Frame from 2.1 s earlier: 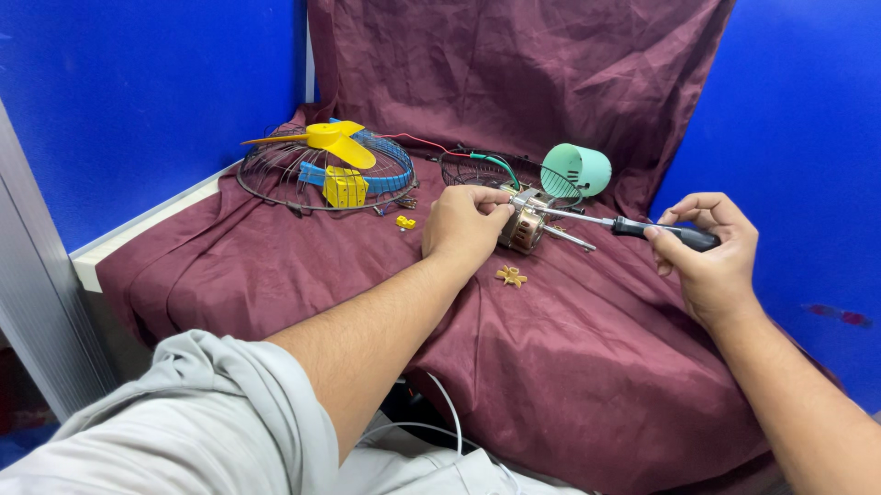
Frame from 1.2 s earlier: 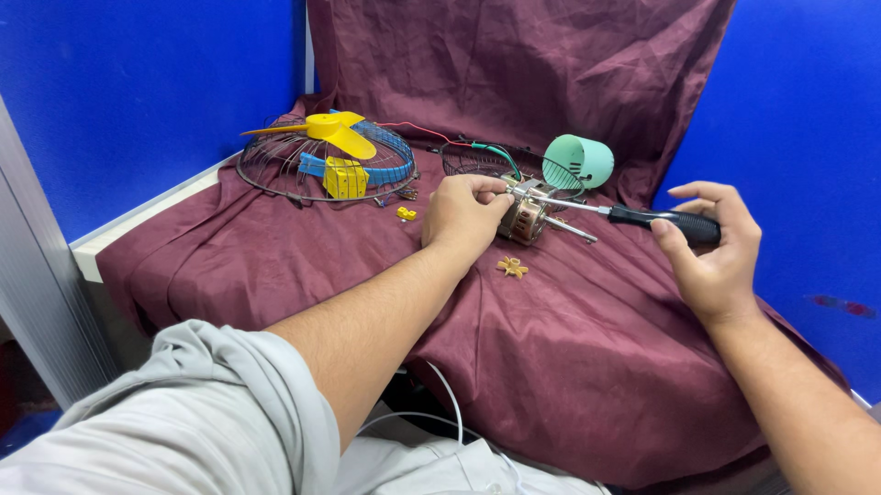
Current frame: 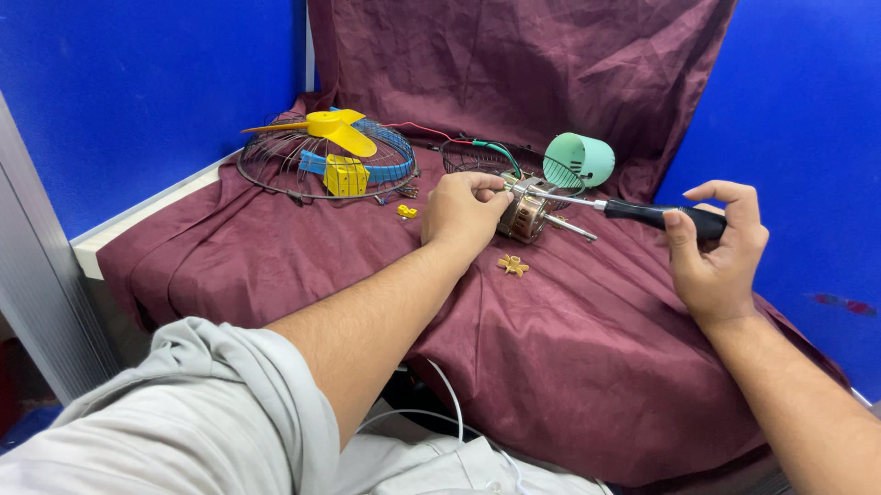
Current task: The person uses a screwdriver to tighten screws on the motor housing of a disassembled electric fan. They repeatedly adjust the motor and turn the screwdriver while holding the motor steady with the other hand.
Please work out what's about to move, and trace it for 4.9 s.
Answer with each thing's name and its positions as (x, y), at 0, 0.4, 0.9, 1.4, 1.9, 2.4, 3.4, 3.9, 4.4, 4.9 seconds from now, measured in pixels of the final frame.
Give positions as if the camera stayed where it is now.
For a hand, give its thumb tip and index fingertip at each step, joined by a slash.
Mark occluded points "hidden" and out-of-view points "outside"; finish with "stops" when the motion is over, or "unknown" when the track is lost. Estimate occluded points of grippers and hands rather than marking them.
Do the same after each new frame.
right hand: (672, 212)/(696, 192) (682, 209)/(694, 192) (671, 205)/(684, 190) (688, 215)/(696, 189) (698, 209)/(704, 183) (691, 203)/(689, 186) (698, 209)/(700, 184) (686, 205)/(683, 188) (680, 202)/(674, 189) (685, 202)/(681, 195)

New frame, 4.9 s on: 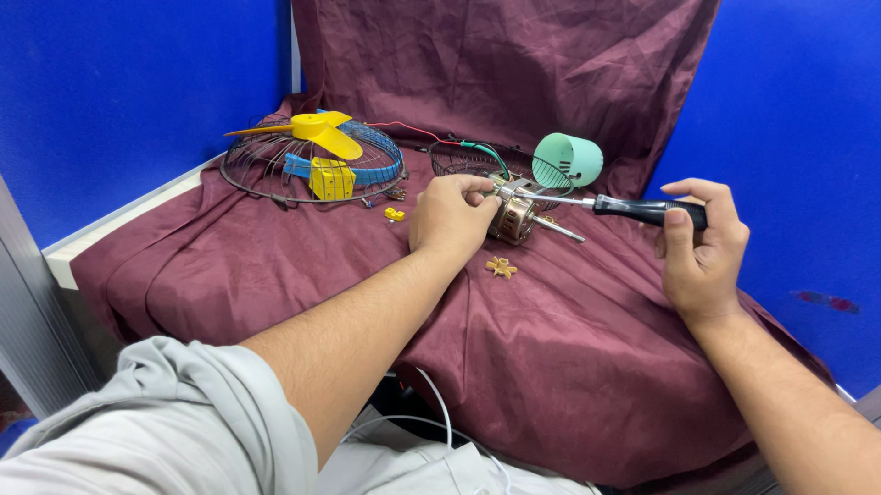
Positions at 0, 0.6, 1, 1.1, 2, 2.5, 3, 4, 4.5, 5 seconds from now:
left hand: (494, 201)/(489, 183) (494, 201)/(489, 182) (495, 199)/(491, 180) (495, 199)/(491, 180) (496, 199)/(492, 180) (495, 201)/(492, 183) (497, 201)/(492, 182) (502, 178)/(493, 189) (500, 180)/(496, 184) (492, 182)/(491, 185)
right hand: (676, 200)/(672, 193) (673, 202)/(673, 189) (675, 197)/(673, 190) (668, 195)/(671, 187) (680, 198)/(670, 198) (681, 211)/(681, 191) (670, 220)/(691, 194) (679, 203)/(691, 191) (678, 199)/(683, 195) (667, 212)/(686, 191)

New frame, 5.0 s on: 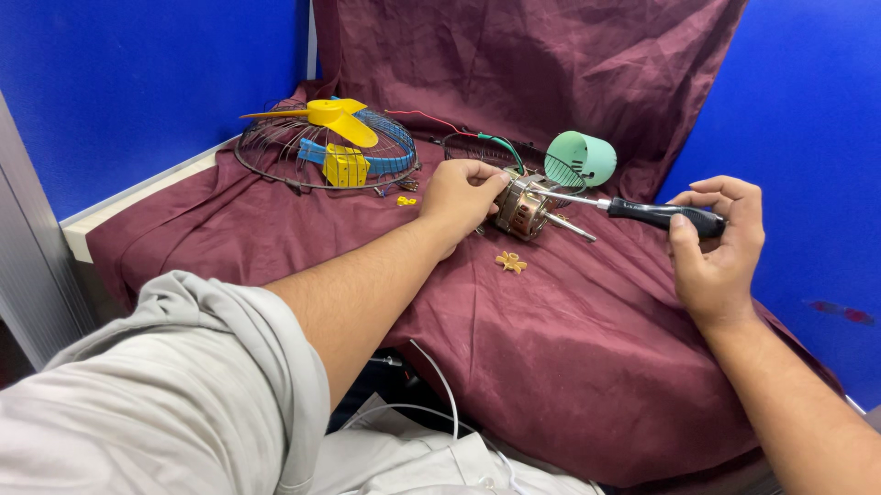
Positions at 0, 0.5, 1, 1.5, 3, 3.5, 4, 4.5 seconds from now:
black-handled screwdriver: (625, 209) (620, 212) (616, 216) (612, 217) stops
right hand: (681, 213)/(700, 192) (674, 222)/(691, 197) (668, 226)/(684, 202) (667, 232)/(684, 208) (658, 228)/(672, 211) (664, 228)/(674, 206) (666, 232)/(678, 208) (658, 224)/(661, 202)

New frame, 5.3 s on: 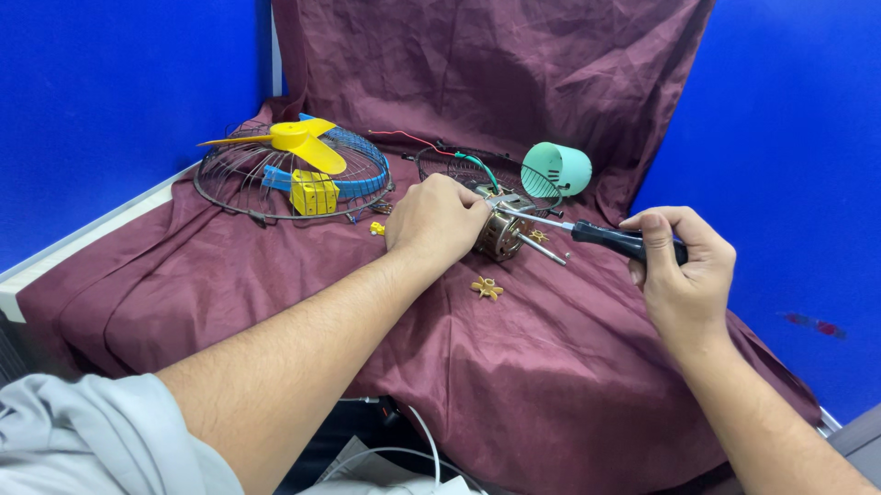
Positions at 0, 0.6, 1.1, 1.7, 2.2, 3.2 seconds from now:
black-handled screwdriver: (589, 234) (591, 226) (589, 228) (592, 218) (599, 215) (632, 222)
right hand: (644, 215)/(633, 227) (642, 233)/(648, 224) (648, 241)/(652, 225) (652, 223)/(659, 202) (662, 197)/(668, 191) (728, 215)/(710, 214)

